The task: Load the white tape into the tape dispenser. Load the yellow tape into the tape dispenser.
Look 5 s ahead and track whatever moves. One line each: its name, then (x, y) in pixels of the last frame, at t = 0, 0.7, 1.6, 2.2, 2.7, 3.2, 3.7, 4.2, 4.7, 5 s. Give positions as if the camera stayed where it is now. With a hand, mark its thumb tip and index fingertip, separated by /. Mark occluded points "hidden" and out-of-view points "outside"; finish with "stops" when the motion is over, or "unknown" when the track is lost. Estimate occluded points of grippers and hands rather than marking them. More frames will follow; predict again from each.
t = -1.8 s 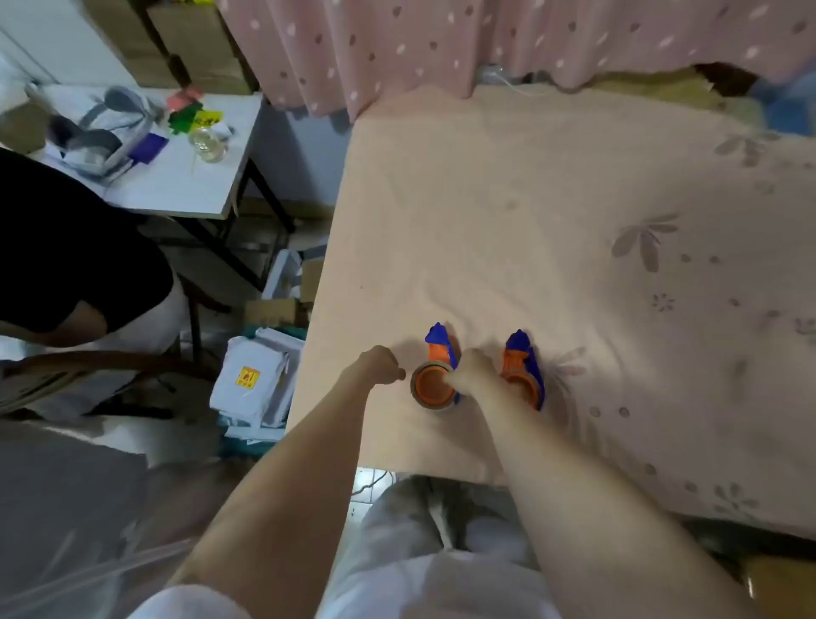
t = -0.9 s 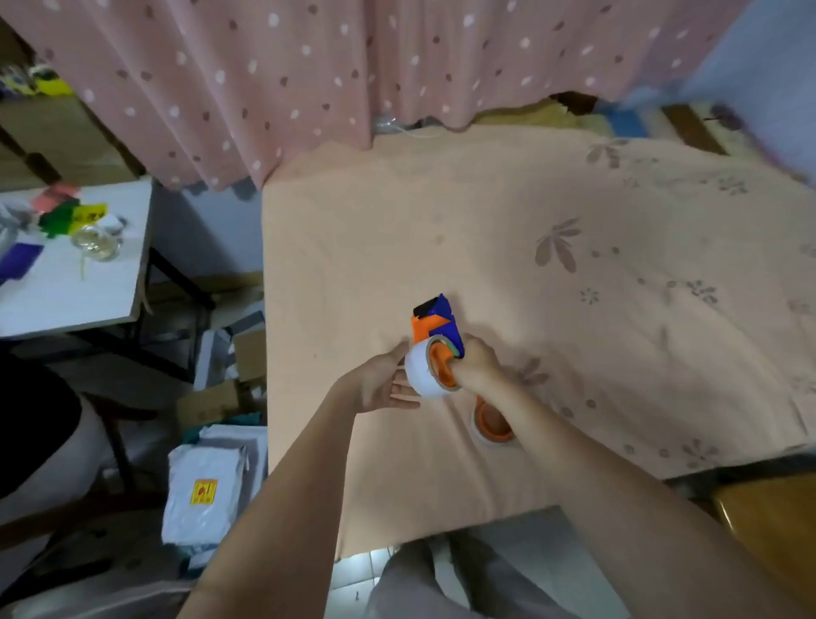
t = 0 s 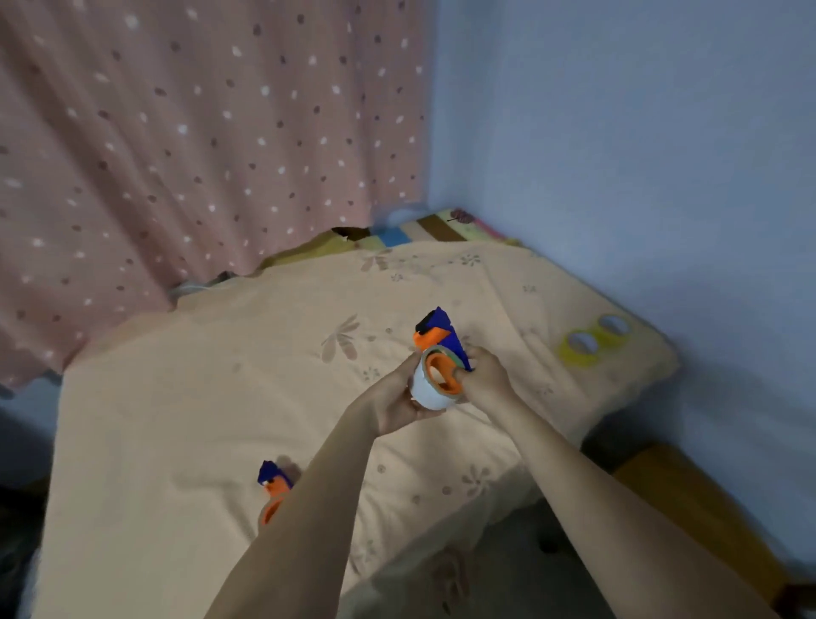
blue and orange tape dispenser: (440, 345) (514, 290) (564, 270) (556, 265) (515, 277) (490, 278) (468, 271) (445, 287) (492, 292) (519, 285)
white tape roll with green core: (436, 379) (512, 314) (576, 283) (581, 271) (566, 287) (545, 310) (552, 309) stops
left hand: (425, 348)/(446, 365) (508, 296)/(515, 305) (575, 259)/(574, 275) (562, 264)/(562, 270) (517, 272)/(509, 280) (494, 274)/(484, 281) (467, 278)/(467, 282) (443, 286)/(445, 290) (485, 284)/(490, 292) (518, 272)/(519, 282)
right hand: (454, 371)/(451, 361) (534, 313)/(528, 307) (590, 277)/(581, 277) (579, 268)/(574, 265) (557, 302)/(560, 283) (541, 326)/(539, 303) (487, 267)/(480, 271) (463, 286)/(462, 291) (515, 294)/(508, 296) (538, 284)/(538, 293)

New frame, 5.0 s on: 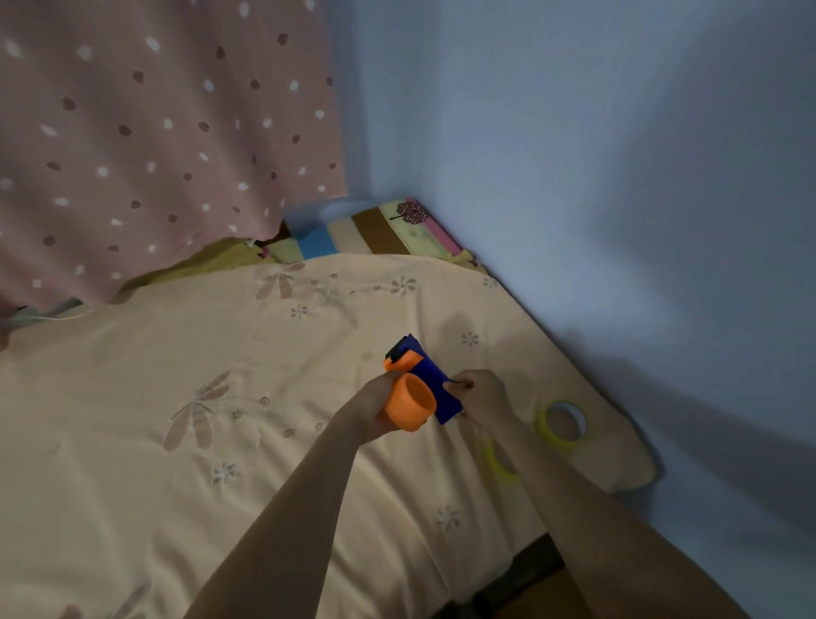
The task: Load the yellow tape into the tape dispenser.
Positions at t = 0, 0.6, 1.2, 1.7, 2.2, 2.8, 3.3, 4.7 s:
blue and orange tape dispenser: (417, 383) (414, 396) (390, 388) (408, 372) (419, 355) (404, 344) (406, 347) outside
yellow tape roll: (500, 457) (507, 450) (478, 414) (443, 398) (416, 399) (394, 382) (393, 387) outside
left hand: (412, 369)/(420, 376) (412, 389)/(415, 389) (388, 388)/(391, 379) (402, 373)/(412, 356) (437, 390)/(433, 365) (410, 405)/(410, 365) (391, 407)/(396, 368) outside
right hand: (447, 381)/(447, 392) (494, 472)/(512, 420) (467, 421)/(490, 389) (446, 410)/(448, 365) (421, 400)/(428, 361) (436, 367)/(447, 346) (411, 378)/(409, 375) outside

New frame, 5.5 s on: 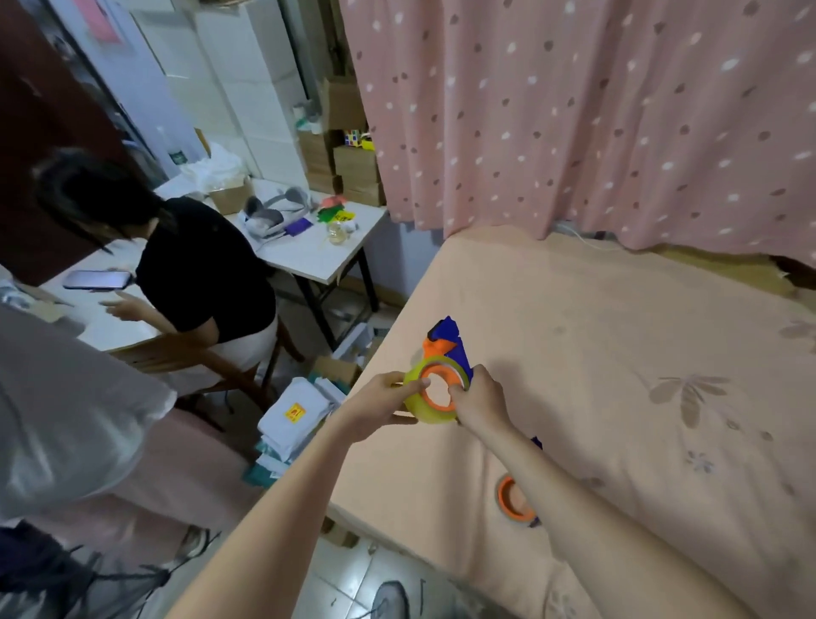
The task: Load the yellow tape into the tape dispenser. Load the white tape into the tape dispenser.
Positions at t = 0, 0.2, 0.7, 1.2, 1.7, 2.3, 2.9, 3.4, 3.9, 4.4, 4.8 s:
blue and orange tape dispenser: (446, 357) (439, 368) (423, 419) (416, 421) (415, 417) (421, 425) (421, 425) (421, 425) hidden hidden hidden
blue and orange tape dispenser: (523, 485) (523, 485) (523, 485) (523, 485) (525, 473) (528, 481) (626, 472) (800, 572) outside outside outside
white tape roll: (516, 499) (516, 499) (516, 499) (516, 499) (506, 491) (518, 500) (592, 488) (768, 605) outside outside outside
yellow tape roll: (436, 389) (428, 397) (407, 439) (399, 438) (397, 438) (411, 440) (411, 440) (411, 440) hidden hidden hidden
left hand: (430, 379)/(426, 388) (413, 394)/(409, 403) (382, 436)/(386, 439) (376, 440)/(385, 444) (429, 425)/(433, 433) (504, 463)/(506, 470) (599, 450)/(610, 482) (799, 613)/(785, 598) outside outside outside
right hand: (451, 383)/(462, 382) (449, 396)/(460, 394) (432, 443)/(443, 436) (418, 444)/(442, 434) (525, 471)/(552, 473) (544, 500)/(550, 503) (606, 507)/(603, 512) outside outside outside outside

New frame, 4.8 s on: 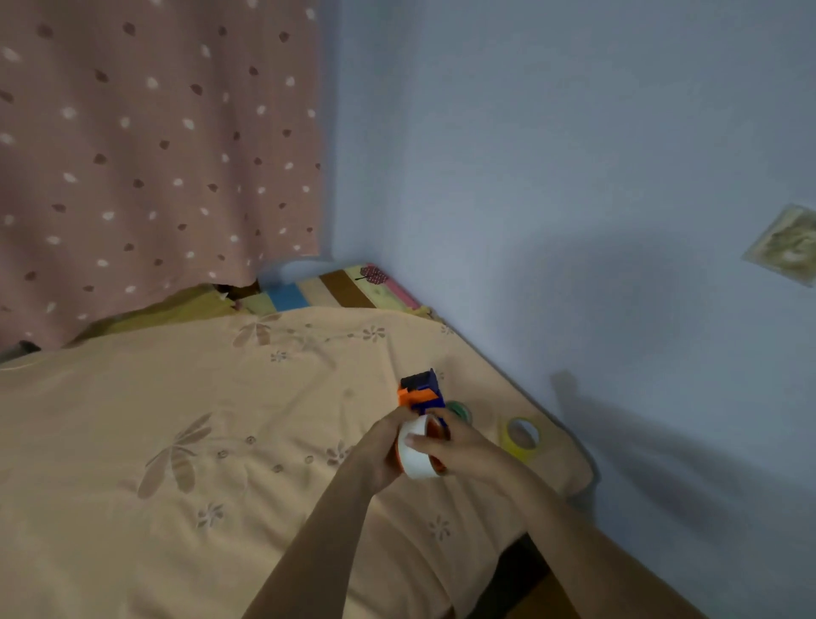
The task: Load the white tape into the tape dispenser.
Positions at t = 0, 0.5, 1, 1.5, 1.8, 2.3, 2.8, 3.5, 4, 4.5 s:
blue and orange tape dispenser: (422, 402) (438, 376) (429, 367) (408, 377) (425, 379) (429, 388) (422, 353) (375, 356) (358, 350) (349, 334)
white tape roll: (422, 447) (469, 393) (500, 374) (490, 401) stops
yellow tape roll: (519, 438) (519, 438) (519, 438) (519, 438) (519, 434) (514, 421) (461, 369) (416, 370) (393, 369) (357, 367)
left hand: (418, 410)/(435, 413) (442, 377)/(445, 379) (432, 362)/(423, 360) (413, 369)/(400, 368) (430, 373)/(420, 370) (432, 380)/(422, 379) (419, 344)/(415, 344) (370, 345)/(361, 338) (349, 338)/(348, 330) (368, 355)/(347, 334)
right hand: (403, 432)/(416, 417) (465, 381)/(460, 369) (489, 386)/(498, 367) (482, 397)/(496, 380) (503, 420)/(521, 399) (504, 428)/(521, 406) (469, 358)/(458, 360) (419, 346)/(410, 349) (393, 341)/(386, 348) (359, 360)/(354, 350)

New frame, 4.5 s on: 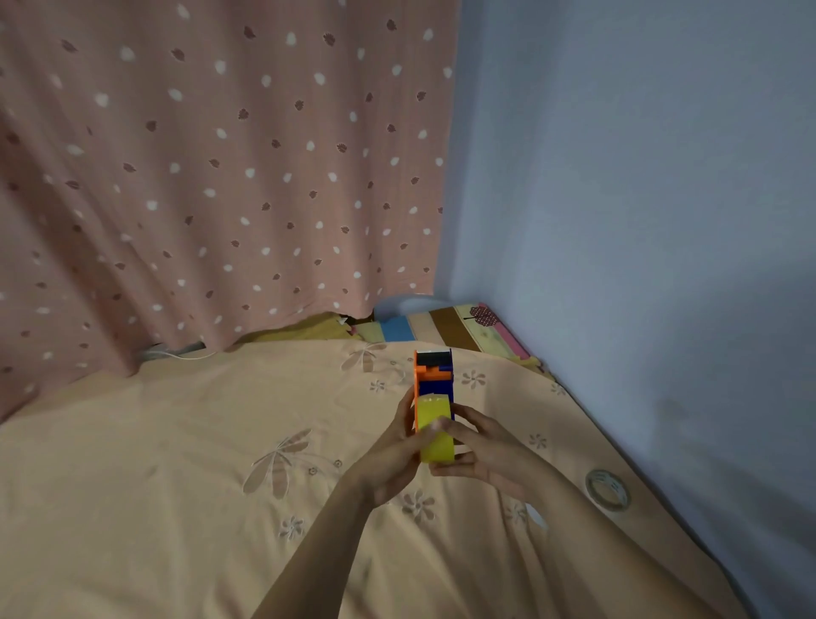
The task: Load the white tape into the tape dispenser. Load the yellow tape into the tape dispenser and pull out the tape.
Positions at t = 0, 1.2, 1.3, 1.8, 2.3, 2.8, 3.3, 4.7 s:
blue and orange tape dispenser: (433, 389) (394, 423) (385, 430) (261, 524) outside outside outside outside
yellow tape roll: (435, 428) (397, 456) (389, 464) (265, 546) outside outside outside outside
left hand: (446, 418)/(432, 388) (398, 488)/(376, 424) (391, 500)/(369, 432) (256, 589)/(252, 551) outside outside outside outside
right hand: (435, 423)/(438, 406) (400, 460)/(396, 466) (394, 469)/(390, 475) (279, 559)/(289, 571) outside outside outside outside

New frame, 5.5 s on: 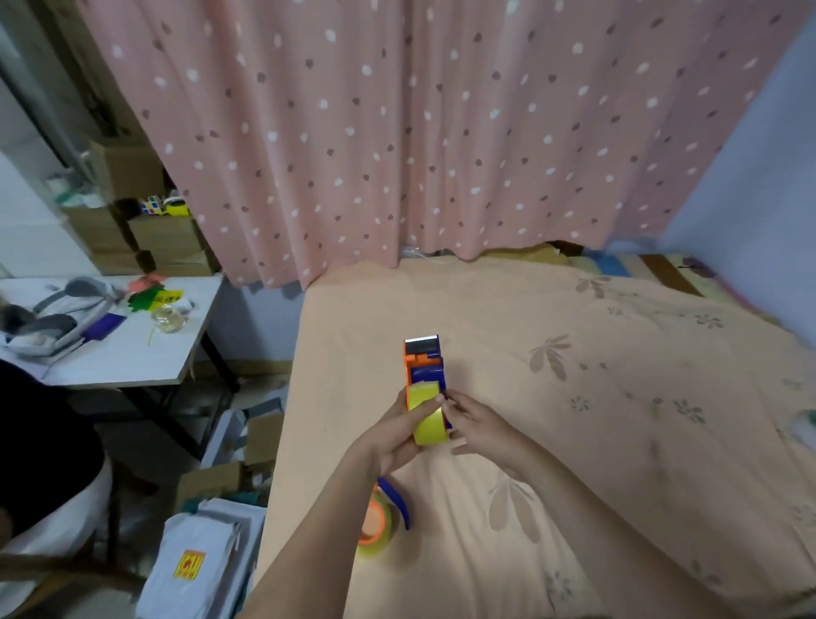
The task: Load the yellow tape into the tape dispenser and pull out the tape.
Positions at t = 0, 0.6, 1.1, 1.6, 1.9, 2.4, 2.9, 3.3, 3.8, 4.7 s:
blue and orange tape dispenser: (426, 376) (434, 365) (443, 359) (443, 368) (441, 360) (435, 350) (433, 354) (435, 357) (437, 361) (446, 365)
yellow tape roll: (427, 412) (434, 406) (445, 399) (446, 404) (442, 397) (442, 389) (444, 396) (445, 400) (444, 404) (451, 408)
left hand: (445, 397)/(436, 386) (423, 377)/(445, 381) (428, 371)/(452, 378) (416, 368)/(454, 384) (466, 411)/(451, 386) (462, 408)/(439, 359) (464, 394)/(434, 362) (468, 402)/(434, 365) (464, 393)/(433, 362) (467, 376)/(449, 370)
right hand: (437, 401)/(429, 389) (445, 414)/(443, 380) (447, 418)/(443, 372) (449, 435)/(445, 367) (448, 428)/(444, 358) (441, 385)/(435, 363) (445, 381)/(444, 381) (457, 378)/(434, 374) (449, 376)/(446, 381) (461, 340)/(456, 349)

